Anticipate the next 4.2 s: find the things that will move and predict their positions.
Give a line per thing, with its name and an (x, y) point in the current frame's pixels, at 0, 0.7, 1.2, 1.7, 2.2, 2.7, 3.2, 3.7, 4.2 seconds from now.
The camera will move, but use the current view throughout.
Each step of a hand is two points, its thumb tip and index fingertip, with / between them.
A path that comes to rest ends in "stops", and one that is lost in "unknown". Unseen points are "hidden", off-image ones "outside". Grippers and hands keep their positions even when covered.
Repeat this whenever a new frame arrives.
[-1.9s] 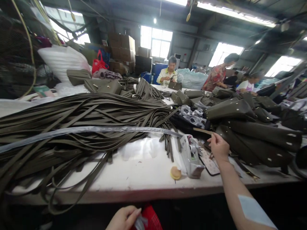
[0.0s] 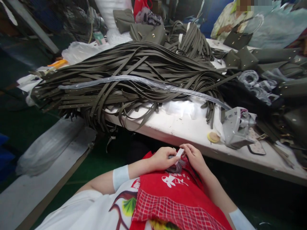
coiled strap in clear plastic sleeve: (177, 164) (175, 166) (176, 165) (172, 161) (181, 155) (186, 157) (186, 157) (184, 148) (175, 144)
white paper strip: (180, 153) (178, 152) (178, 155) (177, 155) (179, 155) (181, 159) (183, 159) (183, 153) (178, 148)
small piece of clear tape: hidden hidden hidden hidden hidden hidden (249, 142) (225, 147) (182, 151)
left hand: (179, 158)/(178, 162) (178, 155)/(176, 159) (179, 158)/(176, 153) (179, 160)/(177, 157) (184, 152)/(178, 150) (187, 154)/(180, 154) (189, 154)/(181, 155) (184, 150)/(179, 148) (177, 145)/(173, 143)
right hand: (181, 146)/(179, 150) (180, 154)/(176, 156) (177, 157)/(180, 157) (182, 161)/(176, 157) (234, 142)/(230, 138) (248, 137)/(245, 138) (248, 146)/(245, 148) (225, 149)/(223, 151) (183, 152)/(184, 157)

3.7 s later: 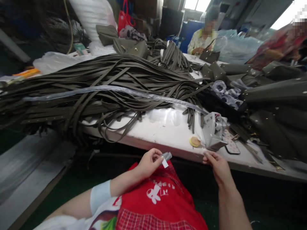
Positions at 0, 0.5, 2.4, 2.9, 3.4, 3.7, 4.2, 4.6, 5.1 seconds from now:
coiled strap in clear plastic sleeve: (166, 157) (156, 154) (241, 88) hidden hidden hidden hidden hidden hidden
olive strap in clear plastic sleeve: (118, 89) (118, 89) (118, 89) (118, 89) (141, 95) (144, 97) (184, 156) (156, 170) (155, 169)
white paper strip: (165, 163) (159, 158) (239, 86) hidden hidden hidden hidden hidden hidden
small piece of clear tape: (204, 152) (163, 161) hidden hidden hidden hidden hidden hidden hidden
left hand: (165, 160)/(161, 158) (158, 155)/(155, 153) unknown
right hand: (204, 154)/(203, 156) (163, 162)/(166, 167) (231, 93)/(228, 96) (186, 131)/(184, 131) (155, 138)/(155, 130) (157, 140)/(157, 129) (186, 137)/(181, 134) (163, 180)/(161, 185) (158, 153)/(156, 145)

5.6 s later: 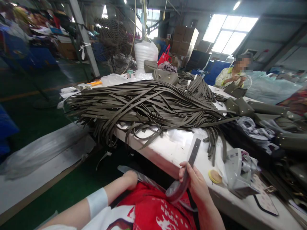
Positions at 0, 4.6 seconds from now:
olive strap in clear plastic sleeve: (177, 195) (176, 154)
left hand: (141, 183)/(140, 180) (173, 156)/(172, 155)
right hand: (188, 164)/(182, 165) (186, 170)/(175, 180)

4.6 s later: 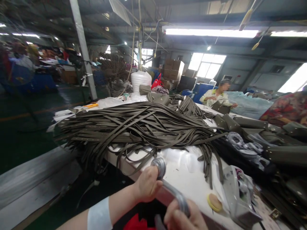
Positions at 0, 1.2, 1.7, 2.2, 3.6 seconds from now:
olive strap in clear plastic sleeve: (163, 176) (165, 175) (165, 167) (180, 180) outside
right hand: (177, 195)/(168, 210) (178, 176)/(173, 188) (169, 180)/(160, 182) (189, 178)/(176, 180) outside

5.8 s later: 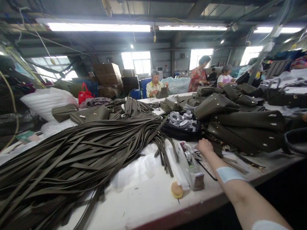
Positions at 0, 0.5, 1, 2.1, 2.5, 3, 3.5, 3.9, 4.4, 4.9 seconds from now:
white paper strip: hidden hidden (195, 135) (150, 197) (144, 198) (152, 176) (150, 181) (150, 175) (148, 195) (136, 213)
right hand: (197, 146)/(199, 145) (201, 142)/(200, 143) (207, 138)/(205, 137) (153, 202)/(154, 194) (152, 207)/(152, 209) (158, 182)/(159, 181) (155, 185)/(157, 186) (157, 179)/(158, 178) (155, 193)/(155, 193) (144, 212)/(144, 213)

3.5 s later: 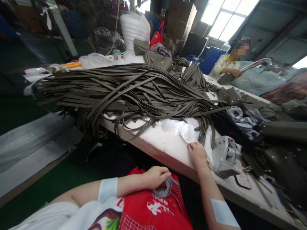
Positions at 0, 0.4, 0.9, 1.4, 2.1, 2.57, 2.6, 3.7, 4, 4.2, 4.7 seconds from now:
white paper strip: (185, 141) (187, 137) (179, 146) (170, 148) (169, 149) (172, 157) (173, 158) (166, 176) (170, 180) (173, 177) (172, 173)
left hand: (171, 174)/(168, 181) (171, 175)/(169, 182) (171, 175)/(169, 182) (170, 177)/(169, 183) (171, 179)/(170, 185) (171, 177)/(169, 183) (171, 177)/(169, 183) (169, 173)/(167, 181) (170, 176)/(168, 184) (172, 181)/(169, 186) (171, 175)/(169, 180)
right hand: (189, 145)/(188, 147) (191, 143)/(190, 143) (186, 149)/(184, 149) (176, 152)/(174, 152) (176, 155)/(174, 155) (179, 164)/(176, 163) (180, 165)/(177, 163) (167, 181)/(170, 185) (173, 174)/(175, 179) (174, 169)/(174, 180) (171, 171)/(169, 175)

